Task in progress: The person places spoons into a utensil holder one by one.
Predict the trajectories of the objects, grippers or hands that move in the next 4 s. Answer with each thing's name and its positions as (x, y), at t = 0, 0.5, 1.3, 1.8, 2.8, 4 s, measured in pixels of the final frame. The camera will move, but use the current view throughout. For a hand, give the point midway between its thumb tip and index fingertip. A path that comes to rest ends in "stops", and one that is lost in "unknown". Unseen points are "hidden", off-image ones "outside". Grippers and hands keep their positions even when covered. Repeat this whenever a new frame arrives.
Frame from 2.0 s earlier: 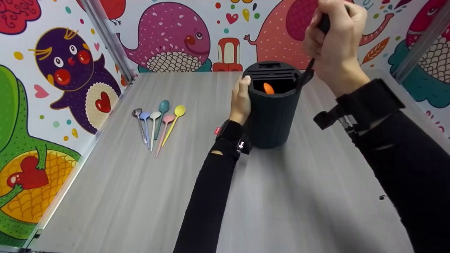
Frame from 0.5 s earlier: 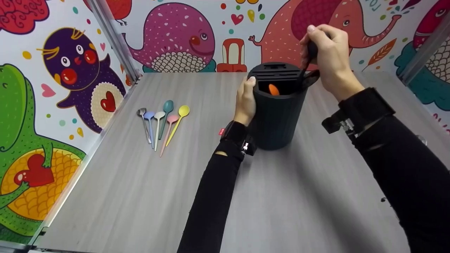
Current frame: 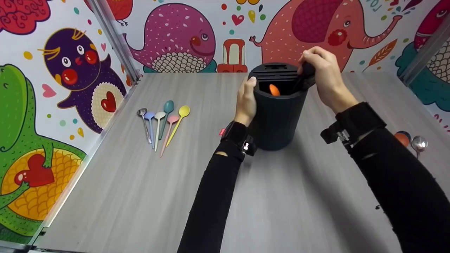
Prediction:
dark navy matte spoon: (302, 76) (299, 81) (297, 86) stops
left hand: (253, 79) (254, 79) (253, 79) (255, 81) (260, 72) (258, 73)
right hand: (301, 60) (298, 73) (297, 74) (297, 75) (297, 76) (326, 76)

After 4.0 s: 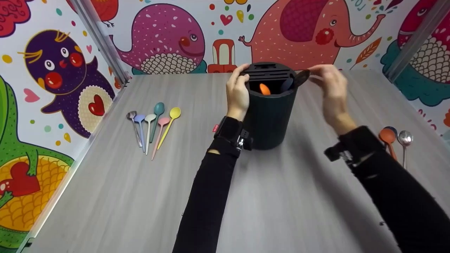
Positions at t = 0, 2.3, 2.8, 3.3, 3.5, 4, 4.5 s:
burnt-orange long spoon: (392, 150) hidden hidden (387, 115) (383, 139) (360, 131) (343, 115)

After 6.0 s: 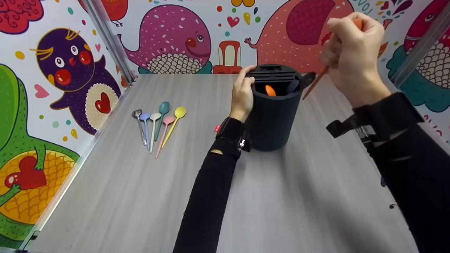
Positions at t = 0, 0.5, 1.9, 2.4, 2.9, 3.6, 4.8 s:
burnt-orange long spoon: (328, 66) (315, 55) (286, 64) hidden hidden hidden (279, 89)
right hand: (331, 34) (317, 20) (276, 62) (274, 68) (281, 66) (286, 64) (294, 66)

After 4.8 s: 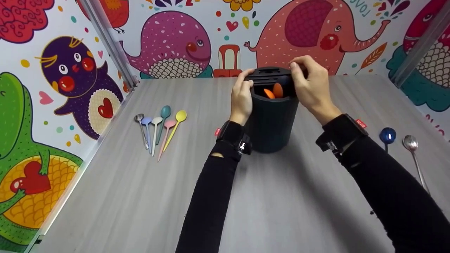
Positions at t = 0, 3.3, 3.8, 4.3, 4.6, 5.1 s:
metallic blue long spoon: (387, 149) hidden (376, 149) (367, 141) (361, 138) (348, 127)

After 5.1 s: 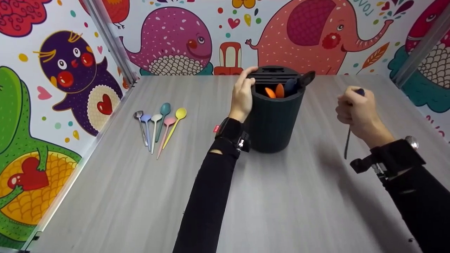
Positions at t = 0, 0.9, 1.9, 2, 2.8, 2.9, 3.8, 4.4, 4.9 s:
metallic blue long spoon: (350, 126) (345, 88) (341, 50) (338, 49) (312, 69) (309, 71) (307, 77) stops
glossy black spoon: (306, 79) (306, 79) (306, 79) (306, 79) hidden hidden hidden (299, 68) (298, 68)
right hand: (344, 102) (352, 61) (362, 24) (359, 22) (303, 58) (301, 61) (291, 77) (292, 78) (298, 75)

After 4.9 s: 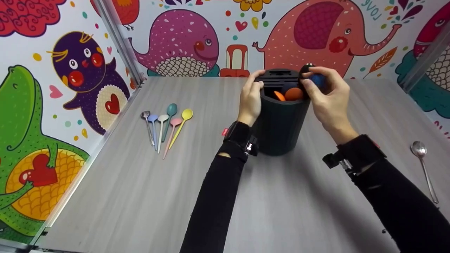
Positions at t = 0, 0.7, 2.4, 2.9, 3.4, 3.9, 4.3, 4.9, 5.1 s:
silver long spoon: (425, 169) (425, 169) (425, 169) (411, 148) (409, 143) (406, 133) (400, 128) (398, 142) (392, 140)
right hand: (306, 78) (312, 89) unknown

